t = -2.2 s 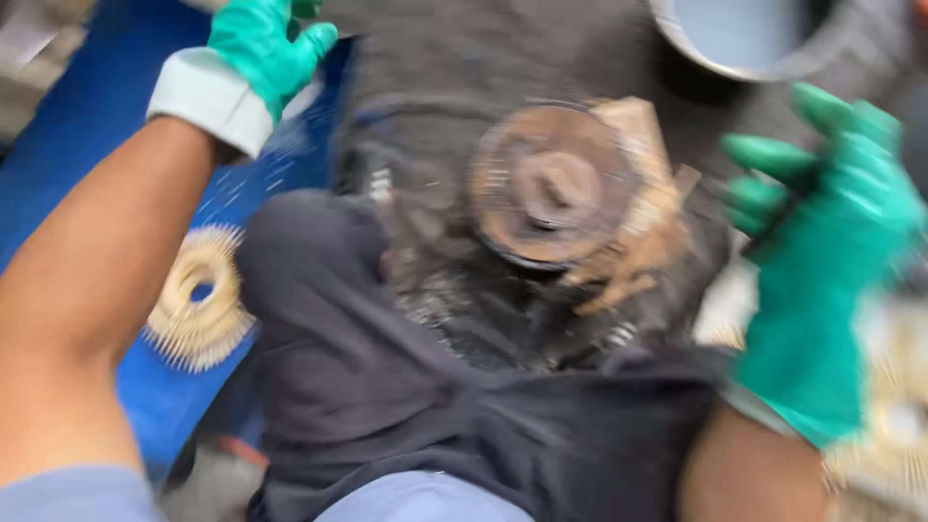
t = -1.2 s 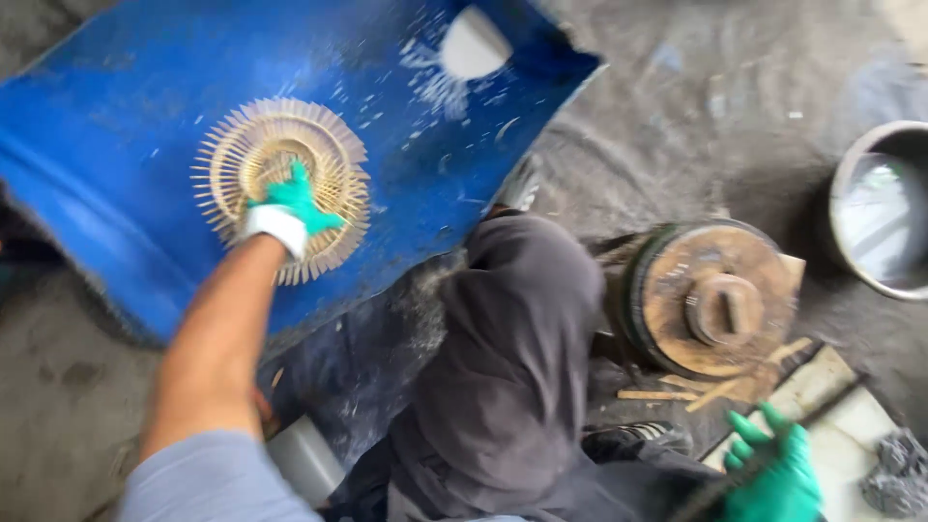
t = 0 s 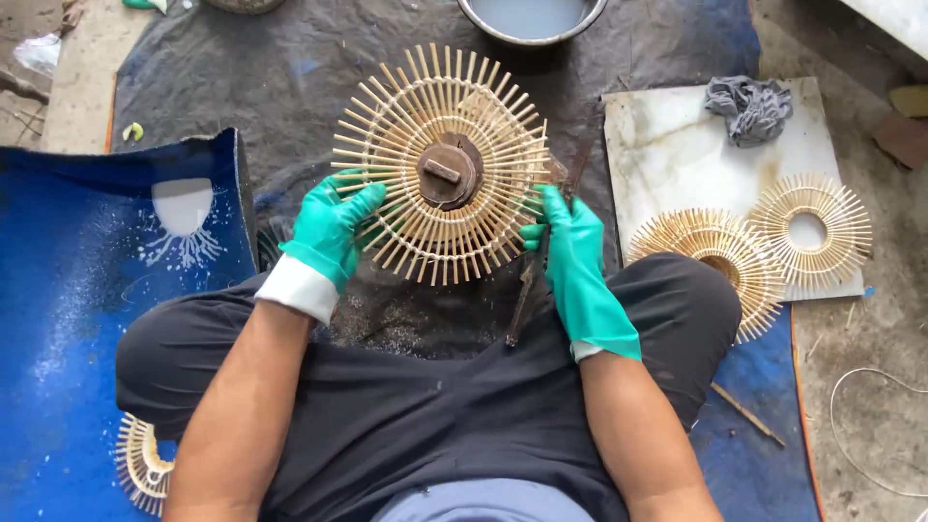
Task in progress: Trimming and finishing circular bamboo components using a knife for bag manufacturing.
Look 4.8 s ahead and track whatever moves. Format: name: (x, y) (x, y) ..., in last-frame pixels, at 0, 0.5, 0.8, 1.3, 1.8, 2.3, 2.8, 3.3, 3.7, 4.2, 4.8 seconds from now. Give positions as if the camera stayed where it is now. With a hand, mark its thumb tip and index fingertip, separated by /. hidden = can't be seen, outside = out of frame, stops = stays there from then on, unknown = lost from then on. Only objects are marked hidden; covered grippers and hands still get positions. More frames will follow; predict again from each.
spoked bamboo ring: (442, 164) (429, 116) (426, 116) (449, 118) (420, 118) (437, 117) (420, 122) (422, 123) (423, 123) (435, 109) (423, 118)
long dark knife: (547, 244) (524, 262) (532, 306) (513, 281) (527, 299) (512, 275) (514, 284) (505, 275) (509, 271) (511, 271) (510, 282)
left hand: (375, 185)/(374, 173) (380, 171)/(373, 149) (375, 172)/(365, 149) (402, 189)/(386, 150) (374, 174)/(363, 148) (382, 178)/(370, 149) (373, 176)/(359, 151) (384, 183)/(368, 148) (371, 176)/(361, 152) (390, 188)/(369, 145) (374, 177)/(362, 149)
right hand: (550, 193)/(542, 193) (512, 224)/(502, 197) (497, 229)/(485, 203) (492, 237)/(471, 219) (489, 240)/(470, 222) (490, 244)/(470, 230) (489, 241)/(472, 223) (491, 241)/(472, 223) (497, 237)/(478, 218) (500, 237)/(476, 225) (490, 241)/(473, 224)

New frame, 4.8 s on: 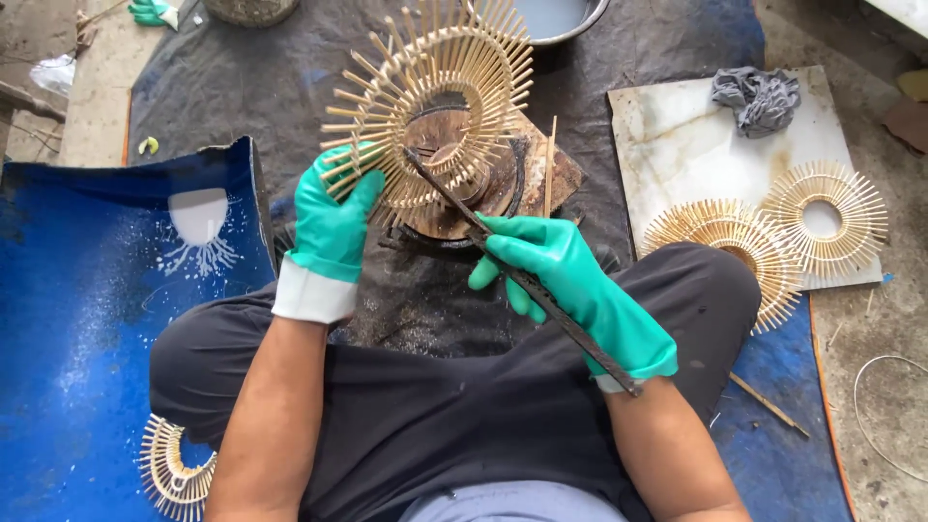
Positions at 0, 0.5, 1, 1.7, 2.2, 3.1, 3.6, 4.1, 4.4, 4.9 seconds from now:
spoked bamboo ring: (428, 110) (427, 107) (442, 103) (432, 118) (446, 114) (436, 114) (452, 100) (432, 92) (439, 109) (439, 110)
long dark knife: (521, 273) (535, 297) (516, 270) (520, 277) (518, 277) (531, 297) (517, 267) (521, 258) (511, 273) (516, 268)
left hand: (380, 172)/(367, 143) (382, 170)/(368, 143) (392, 175)/(381, 142) (382, 175)/(372, 154) (398, 186)/(380, 151) (378, 171)/(368, 149) (395, 181)/(376, 140) (379, 173)/(366, 147) (376, 173)/(360, 147) (386, 176)/(371, 144)

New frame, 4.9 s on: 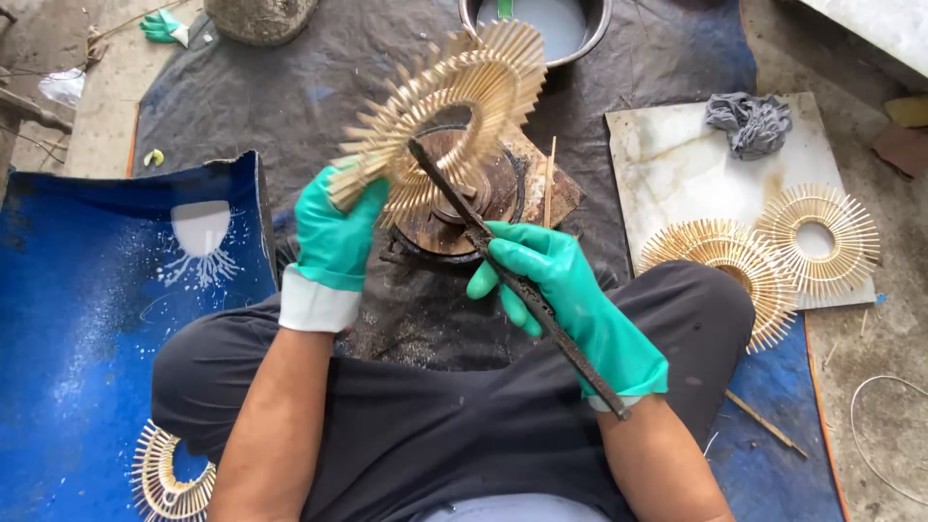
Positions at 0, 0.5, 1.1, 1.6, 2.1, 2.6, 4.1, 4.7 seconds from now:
long dark knife: (516, 278) (522, 289) (523, 280) (515, 286) (534, 316) (517, 276) (527, 264) (529, 274)
right hand: (501, 241)/(478, 227) (501, 245)/(483, 230) (507, 236)/(480, 226) (503, 240)/(475, 229) (507, 236)/(491, 218) (502, 239)/(479, 228) (511, 231)/(494, 217) (506, 227)/(491, 214)

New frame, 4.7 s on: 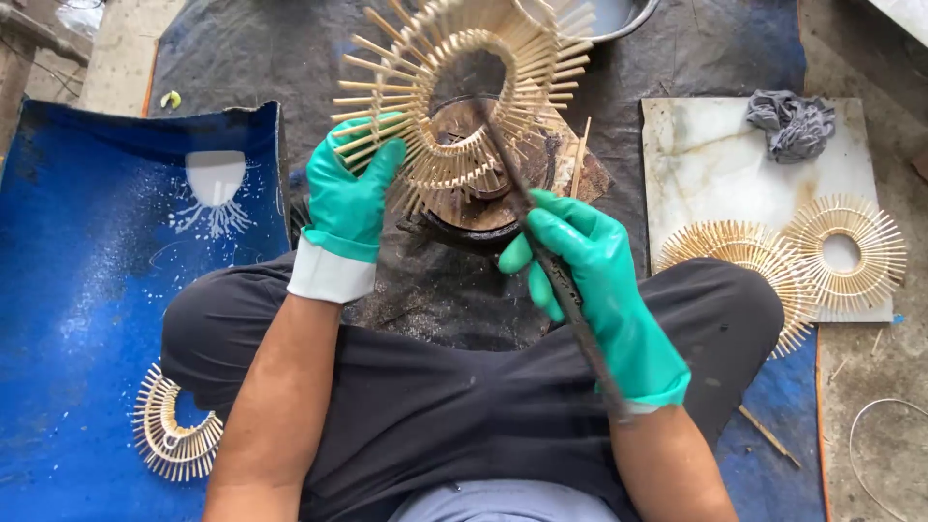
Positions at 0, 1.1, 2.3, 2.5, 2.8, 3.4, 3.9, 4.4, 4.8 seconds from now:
spoked bamboo ring: (464, 96) (475, 181) (484, 213) (478, 217) (481, 217) (473, 226) stops
long dark knife: (552, 267) (615, 191) (574, 222) (566, 219) (569, 218) (562, 229) (580, 249) (589, 293) (575, 311)
round wooden turning mold: (486, 167) (486, 167) (486, 167) (486, 167) (486, 167) (480, 189) (480, 194) (481, 197) (487, 202)
left hand: (402, 146)/(391, 118) (459, 202)/(468, 189) (420, 241)/(386, 226) (427, 246)/(404, 231) (432, 234)/(413, 214) (492, 253)/(482, 219) (478, 255)/(460, 212) (486, 254)/(471, 214) (480, 257)/(476, 222)
right hand: (537, 215)/(519, 198) (618, 167)/(597, 193) (540, 213)/(552, 219) (531, 212)/(545, 219) (532, 213)/(548, 221) (530, 222)/(549, 231) (568, 208)/(567, 203) (582, 250)/(572, 245) (568, 266)/(555, 261)

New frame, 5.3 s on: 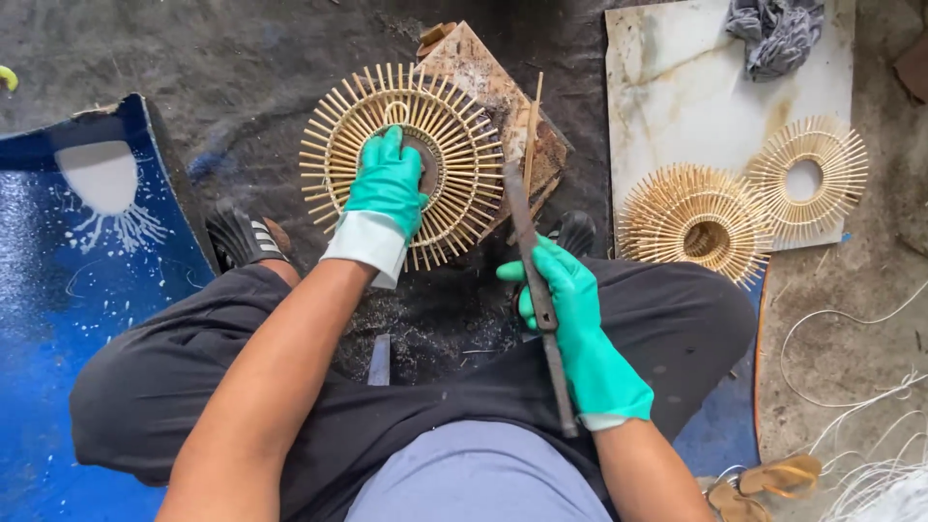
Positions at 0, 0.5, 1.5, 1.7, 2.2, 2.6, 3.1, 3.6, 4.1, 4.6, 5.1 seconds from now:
long dark knife: (539, 299) (531, 292) (530, 307) (531, 320) (530, 306) (525, 305) (513, 292) (536, 296) (536, 313) (532, 310) (539, 314)
left hand: (419, 190)/(410, 157) (413, 185)/(421, 163) (424, 182)/(430, 154) (421, 185)/(429, 151) (436, 191)/(412, 138) (429, 182)/(422, 145) (433, 193)/(424, 148) (432, 202)/(428, 157) (428, 210)/(431, 162) (431, 205)/(421, 151) (420, 199)/(433, 156)
right hand: (539, 252)/(521, 235) (531, 253)/(514, 236) (535, 265)/(521, 248) (528, 273)/(514, 258) (537, 265)/(523, 248) (527, 265)/(514, 245) (512, 248)/(501, 231) (535, 252)/(523, 233) (535, 262)/(521, 246) stops

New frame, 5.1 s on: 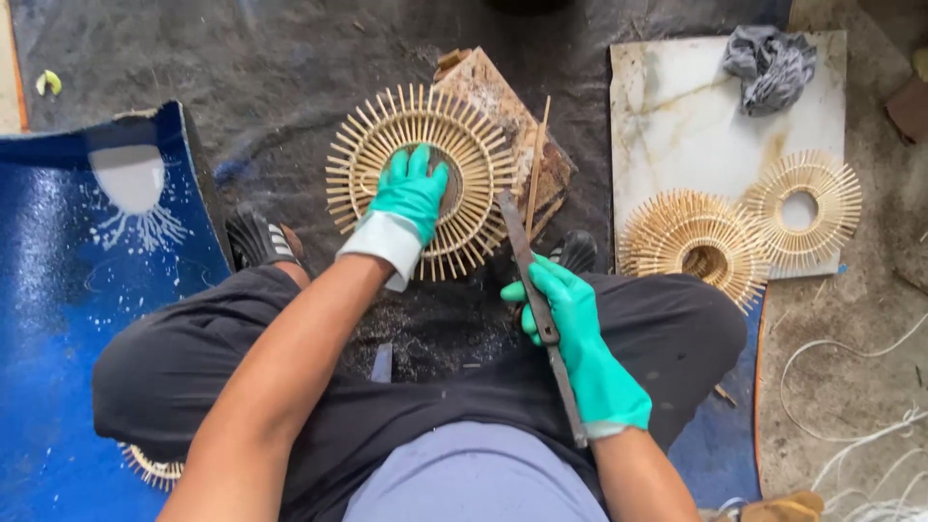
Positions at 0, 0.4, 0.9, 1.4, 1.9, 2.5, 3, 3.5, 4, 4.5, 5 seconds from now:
long dark knife: (541, 316) (535, 292) (564, 234) (505, 272) (610, 165) (512, 145) (492, 103) stops
thin bamboo stick: (538, 165) (538, 165) (538, 165) (535, 156) (565, 104) (479, 106) (462, 78) stops
left hand: (430, 202)/(444, 162) (434, 218)/(444, 167) (413, 210)/(435, 170) (335, 188)/(320, 167) (363, 171)/(350, 150) (400, 187)/(375, 164) (398, 143)/(385, 145) (388, 168)/(377, 173) (352, 151)/(349, 125) (391, 175)/(403, 146) (349, 158)/(353, 137)
right hand: (538, 269)/(525, 254) (532, 248)/(519, 233) (566, 204)/(562, 192) (531, 207)/(533, 217) (581, 166)/(585, 176) (505, 144)/(523, 159) (436, 140)/(469, 154) (429, 135)/(458, 148) (515, 82)/(520, 127) (460, 161)/(471, 180) (506, 116)/(508, 144)

